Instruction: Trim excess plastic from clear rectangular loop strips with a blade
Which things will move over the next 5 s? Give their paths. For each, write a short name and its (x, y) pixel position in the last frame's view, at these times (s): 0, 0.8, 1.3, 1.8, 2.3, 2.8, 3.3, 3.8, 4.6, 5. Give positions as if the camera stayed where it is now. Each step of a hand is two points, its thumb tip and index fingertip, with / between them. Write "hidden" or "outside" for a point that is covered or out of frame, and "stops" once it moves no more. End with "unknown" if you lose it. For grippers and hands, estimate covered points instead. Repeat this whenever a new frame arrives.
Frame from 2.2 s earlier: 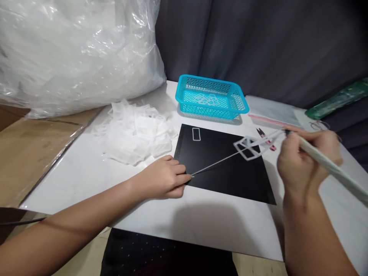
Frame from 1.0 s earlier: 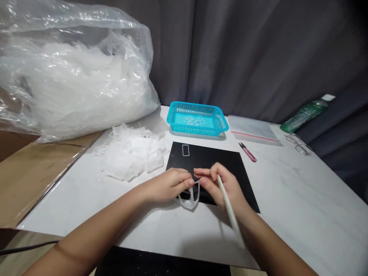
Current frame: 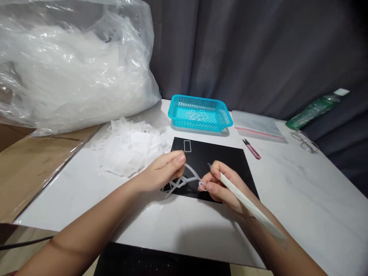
blade with long white wrapped handle: (246, 202) (244, 185) (249, 197) (249, 213) (247, 213) (244, 183) (217, 181) (222, 196) (247, 212) (242, 205)
clear plastic strip of rectangular loops: (181, 180) (192, 179) (192, 173) (190, 178) (190, 184) (181, 164) (184, 170) (193, 186) (201, 181) (202, 185)
clear rectangular plastic loop: (202, 186) (224, 164) (218, 169) (208, 181) (208, 184) (216, 171) (197, 149) stops
left hand: (186, 156)/(176, 171) (188, 185)/(167, 187) (194, 174)/(182, 182) (206, 184)/(206, 184) (207, 195)/(205, 191) (189, 162)/(193, 163) (195, 196)/(198, 193) (184, 173)/(183, 171) (184, 189)/(185, 189) (181, 187)/(188, 190)
right hand: (207, 182)/(219, 180) (225, 157)/(239, 165) (222, 163)/(239, 168) (212, 177)/(230, 182) (212, 181)/(232, 188) (215, 162)/(229, 165) (204, 163)/(211, 165) (203, 178)/(213, 178) (222, 191)/(228, 193) unknown

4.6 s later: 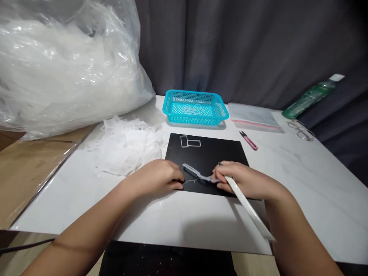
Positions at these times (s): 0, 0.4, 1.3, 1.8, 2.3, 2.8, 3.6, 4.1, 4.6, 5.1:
blade with long white wrapped handle: (245, 202) (239, 196) (227, 182) (222, 186) (224, 204) (223, 204) (221, 211) (223, 203) (222, 196) (238, 172)
clear plastic strip of rectangular loops: (198, 176) (200, 179) (197, 172) (200, 170) (199, 172) (200, 169) (177, 175) (179, 188) (183, 189) (197, 169)
left hand: (182, 185)/(182, 184) (179, 182)/(186, 185) (187, 187)/(189, 187) (180, 187)/(185, 191) (181, 188)/(184, 193) (183, 182)/(188, 184) (127, 117)/(127, 125) (187, 137)/(188, 134) (182, 203)/(182, 206) (194, 171)/(193, 165)

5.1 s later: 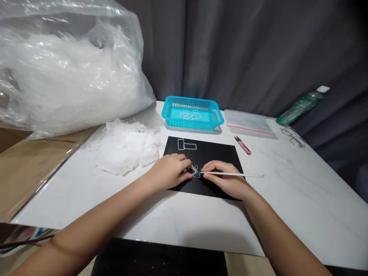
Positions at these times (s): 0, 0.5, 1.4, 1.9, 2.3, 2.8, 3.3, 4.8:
blade with long white wrapped handle: (230, 174) (221, 194) (217, 200) (218, 194) (218, 195) (218, 194) (216, 194) (233, 178)
clear plastic strip of rectangular loops: (193, 171) (186, 171) (188, 173) (186, 173) (186, 172) (188, 173) (162, 147) (193, 167)
left hand: (189, 173)/(188, 167) (178, 175)/(184, 176) (186, 175)/(185, 180) (182, 176)/(182, 182) (182, 176)/(182, 182) (184, 177)/(184, 182) (153, 132)/(163, 138) (178, 146)/(173, 153)
right hand: (204, 173)/(205, 175) (199, 187)/(194, 190) (196, 186)/(191, 193) (199, 185)/(193, 191) (200, 186)/(192, 190) (199, 185)/(192, 191) (198, 186)/(191, 191) (211, 169)/(211, 178)

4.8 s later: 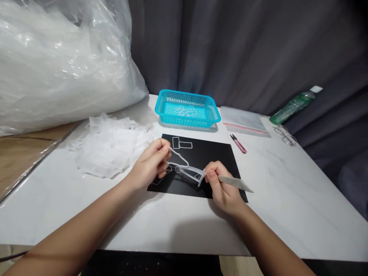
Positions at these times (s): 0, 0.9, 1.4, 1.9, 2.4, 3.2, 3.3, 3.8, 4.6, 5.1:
blade with long white wrapped handle: (231, 182) (259, 150) (211, 169) (225, 157) (216, 191) (233, 204) (241, 204) (240, 204) (244, 207) (232, 207)
clear plastic strip of rectangular loops: (190, 172) (211, 179) (212, 209) (201, 182) (193, 183) stops
clear rectangular plastic loop: hidden (191, 189) (136, 133) (170, 153) (168, 160) (171, 167) (171, 168) (196, 175) (197, 186) (192, 193)
left hand: (173, 147)/(168, 154) (189, 187)/(194, 198) (135, 127)/(131, 131) (165, 151)/(162, 155) (168, 159)/(160, 158) (171, 161)/(166, 168) (171, 160)/(167, 169) (189, 174)/(187, 193) (193, 181)/(200, 177) (196, 182)/(194, 194)
right hand: (209, 171)/(208, 181) (234, 150)/(231, 160) (204, 179)/(208, 188) (213, 161)/(203, 161) (209, 177)/(198, 171) (207, 180)/(197, 171) (213, 182)/(199, 169) (211, 195)/(219, 187) (202, 182)/(225, 181) (198, 187)/(226, 187)

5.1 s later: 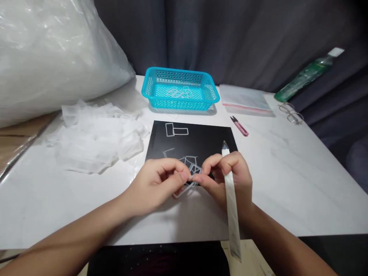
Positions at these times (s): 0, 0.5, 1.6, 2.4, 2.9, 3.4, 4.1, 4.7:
blade with long white wrapped handle: (231, 199) (228, 205) (241, 210) (240, 211) (242, 200) (236, 197) (248, 176) (246, 171)
clear rectangular plastic loop: (185, 186) (185, 186) (189, 186) (185, 186) (192, 171) (198, 175) (195, 164) (186, 151)
left hand: (190, 173)/(187, 187) (192, 175)/(190, 186) (189, 175)/(184, 188) (191, 173)/(187, 184) (175, 178)/(186, 150) (177, 193)/(193, 147) (187, 169)/(190, 166) (183, 158)/(184, 148)
right hand: (192, 179)/(224, 177) (199, 183)/(214, 193) (202, 180)/(221, 184) (198, 185)/(221, 183) (204, 172)/(228, 178) (200, 169)/(219, 176) (208, 158)/(219, 159) (208, 149)/(216, 157)

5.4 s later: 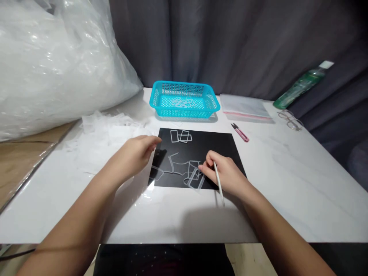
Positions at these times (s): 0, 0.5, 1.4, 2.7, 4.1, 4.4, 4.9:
blade with long white wrapped handle: (219, 182) (222, 188) (240, 175) (241, 175) (242, 183) (242, 183) (236, 197)
clear plastic strip of rectangular loops: (194, 176) (188, 180) (191, 186) (187, 176) (184, 169) stops
left hand: (156, 147)/(163, 144) (152, 160)/(153, 165) (192, 174)/(189, 180) (190, 164)/(184, 173) (192, 170)/(188, 176) (191, 169)/(188, 176) (194, 175)/(190, 182)
right hand: (201, 168)/(212, 169) (195, 175)/(210, 171) (218, 157)/(201, 157) (204, 167)/(212, 173) (200, 171)/(205, 176) (200, 171)/(205, 176) (200, 172)/(202, 175)

